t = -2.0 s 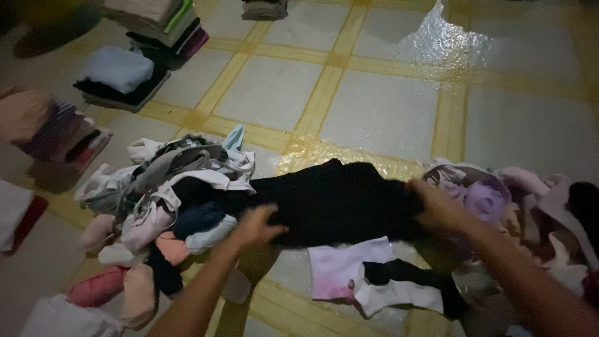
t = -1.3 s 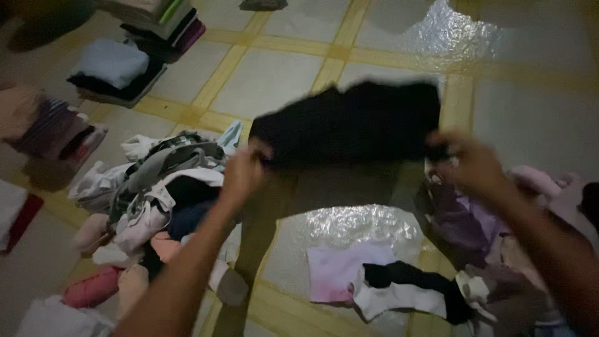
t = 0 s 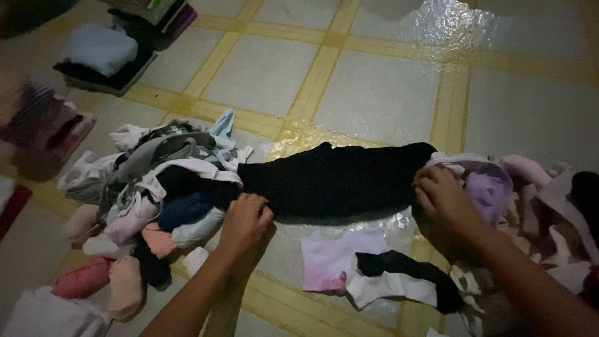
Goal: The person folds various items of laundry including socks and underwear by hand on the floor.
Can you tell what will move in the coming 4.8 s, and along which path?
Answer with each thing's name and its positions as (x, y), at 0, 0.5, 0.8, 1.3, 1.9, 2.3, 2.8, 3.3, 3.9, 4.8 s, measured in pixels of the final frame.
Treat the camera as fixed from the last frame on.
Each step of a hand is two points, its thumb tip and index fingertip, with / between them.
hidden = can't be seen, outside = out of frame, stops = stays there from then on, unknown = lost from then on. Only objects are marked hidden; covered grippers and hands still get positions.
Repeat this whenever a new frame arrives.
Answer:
black underwear: (335, 183) (334, 177) (353, 188) (421, 203) (391, 222) (387, 209) (349, 202) (376, 211) (368, 200) (364, 181)
left hand: (268, 210)/(268, 203) (277, 215)/(282, 195) (297, 233)/(298, 214) (352, 219)/(356, 206) (306, 178)/(306, 183) (304, 192)/(301, 184) (321, 187)/(321, 181) (370, 186)/(377, 178) (360, 182)/(370, 178) (353, 169)/(347, 163)
right hand: (418, 195)/(413, 183) (401, 196)/(396, 175) (429, 219)/(430, 192) (519, 244)/(515, 223) (505, 204)/(502, 197) (466, 167)/(478, 167) (347, 205)/(357, 181) (381, 257)/(375, 228) (385, 184)/(382, 175) (363, 212)/(357, 190)

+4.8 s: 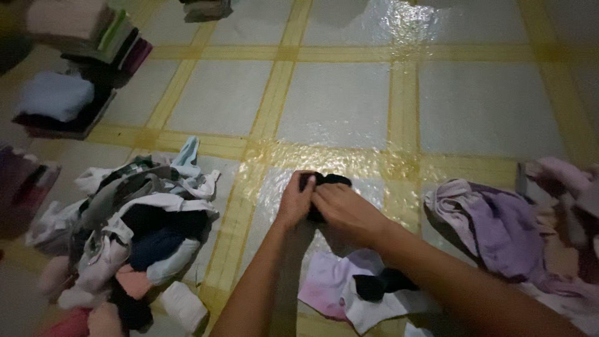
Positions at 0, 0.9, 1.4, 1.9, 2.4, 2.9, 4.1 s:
black underwear: (324, 190) (334, 197) (352, 211) (347, 212) (342, 213) (329, 211) (110, 298)
left hand: (312, 179)/(307, 173) (299, 202)/(306, 211) (323, 199)/(332, 207) (315, 195)/(328, 207) (323, 205)/(336, 204) (303, 191)/(319, 189) (109, 264)/(105, 263)
right hand: (324, 223)/(314, 202) (342, 210)/(350, 196) (375, 193)/(355, 185) (369, 197)/(353, 194) (345, 222)/(367, 200) (351, 194)/(349, 201) (156, 267)/(172, 254)

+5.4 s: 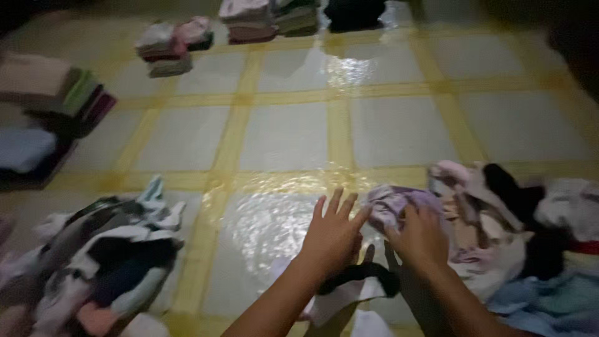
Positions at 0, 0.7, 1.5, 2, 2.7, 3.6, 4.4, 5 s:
lilac underwear: (402, 208) (362, 223) (307, 190) (312, 192) (302, 164) (298, 143) (304, 203) (303, 204)
left hand: (355, 237)/(366, 205) (325, 197)/(328, 194) (282, 167)/(275, 151) (258, 177)/(263, 182) (250, 158)/(257, 155) (242, 154)/(242, 146) (265, 217)/(258, 209) (265, 235)/(266, 218)
right hand: (387, 226)/(402, 213) (386, 197)/(375, 199) (323, 173)/(316, 167) (357, 190)/(345, 150) (355, 136)/(349, 129) (356, 131)/(353, 121) (354, 198)/(355, 192) (359, 213)/(349, 202)

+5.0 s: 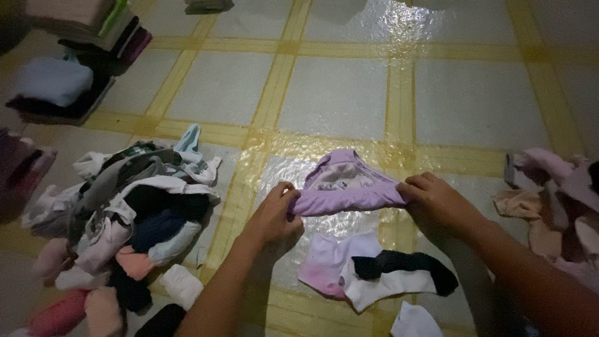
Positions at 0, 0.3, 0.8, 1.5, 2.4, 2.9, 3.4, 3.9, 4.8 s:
lilac underwear: (346, 187) (347, 183) (344, 179) (347, 174) (330, 184) (349, 201) (344, 179) (335, 185) (345, 170)
left hand: (297, 215)/(299, 196) (295, 201)/(297, 198) (294, 186)/(287, 180) (293, 187)/(293, 181) (307, 187)/(307, 177) (348, 187)/(351, 184) (346, 190)/(342, 188) (334, 174)/(317, 159) (329, 173)/(335, 177)
right hand: (408, 204)/(398, 191) (411, 187)/(408, 185) (394, 180)/(398, 167) (404, 178)/(401, 173) (333, 201)/(337, 191) (358, 221)/(354, 203) (350, 170)/(351, 162) (340, 195)/(336, 171) (353, 175)/(355, 172)

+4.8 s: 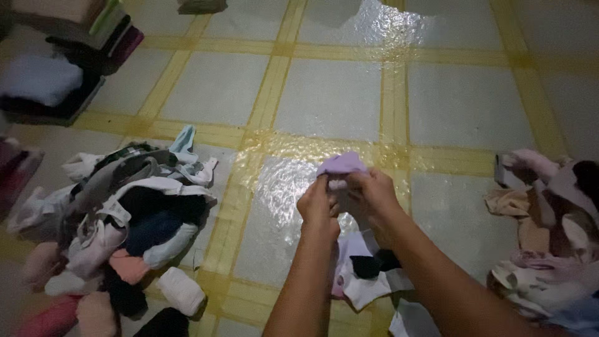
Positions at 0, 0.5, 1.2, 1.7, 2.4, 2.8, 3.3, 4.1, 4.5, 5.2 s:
lilac underwear: (341, 171) (348, 178) (364, 185) (345, 180) (368, 187) (345, 188) (204, 230) (174, 266) stops
pale mauve padded bra: (569, 192) (569, 192) (569, 192) (569, 192) (569, 192) (569, 192) (569, 192) (569, 192) (576, 200) (436, 126)
left hand: (324, 174)/(330, 179) (320, 171)/(337, 176) (342, 180)/(357, 188) (322, 169)/(335, 172) (352, 179)/(343, 181) (315, 180)/(328, 186) (188, 217)/(184, 217) (362, 170)/(355, 120) (518, 206)/(571, 163) (413, 109)/(409, 114)
right hand: (349, 176)/(350, 174) (360, 175)/(348, 181) (362, 191)/(366, 184) (361, 171)/(357, 182) (384, 171)/(376, 170) (364, 165)/(352, 173) (249, 207)/(252, 205) (390, 194)/(401, 172) (566, 223)/(585, 210) (443, 178)/(521, 109)

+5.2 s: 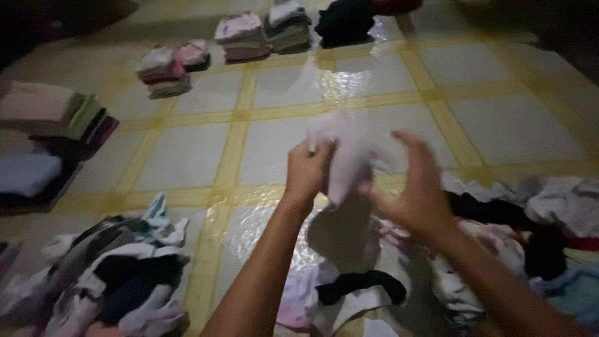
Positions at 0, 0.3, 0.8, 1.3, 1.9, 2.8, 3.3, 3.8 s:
pale mauve padded bra: (348, 154) (284, 161) (158, 243) (32, 306) (62, 301) stops
light pink strappy garment: (391, 230) (391, 230) (391, 230) (391, 230) (405, 232) (316, 169) (85, 209) outside
left hand: (334, 145)/(336, 149) (261, 160)/(271, 161) (113, 250)/(138, 242) (117, 243)/(85, 234) (385, 233)/(394, 200) (303, 207)/(275, 160) (90, 207)/(92, 209) (35, 268)/outside
right hand: (363, 190)/(394, 134) (301, 199)/(311, 168) (168, 236)/(162, 229) (188, 253)/(187, 206) (426, 238)/(425, 223) (319, 157)/(310, 152) (135, 218)/(158, 179) (139, 260)/(129, 209)

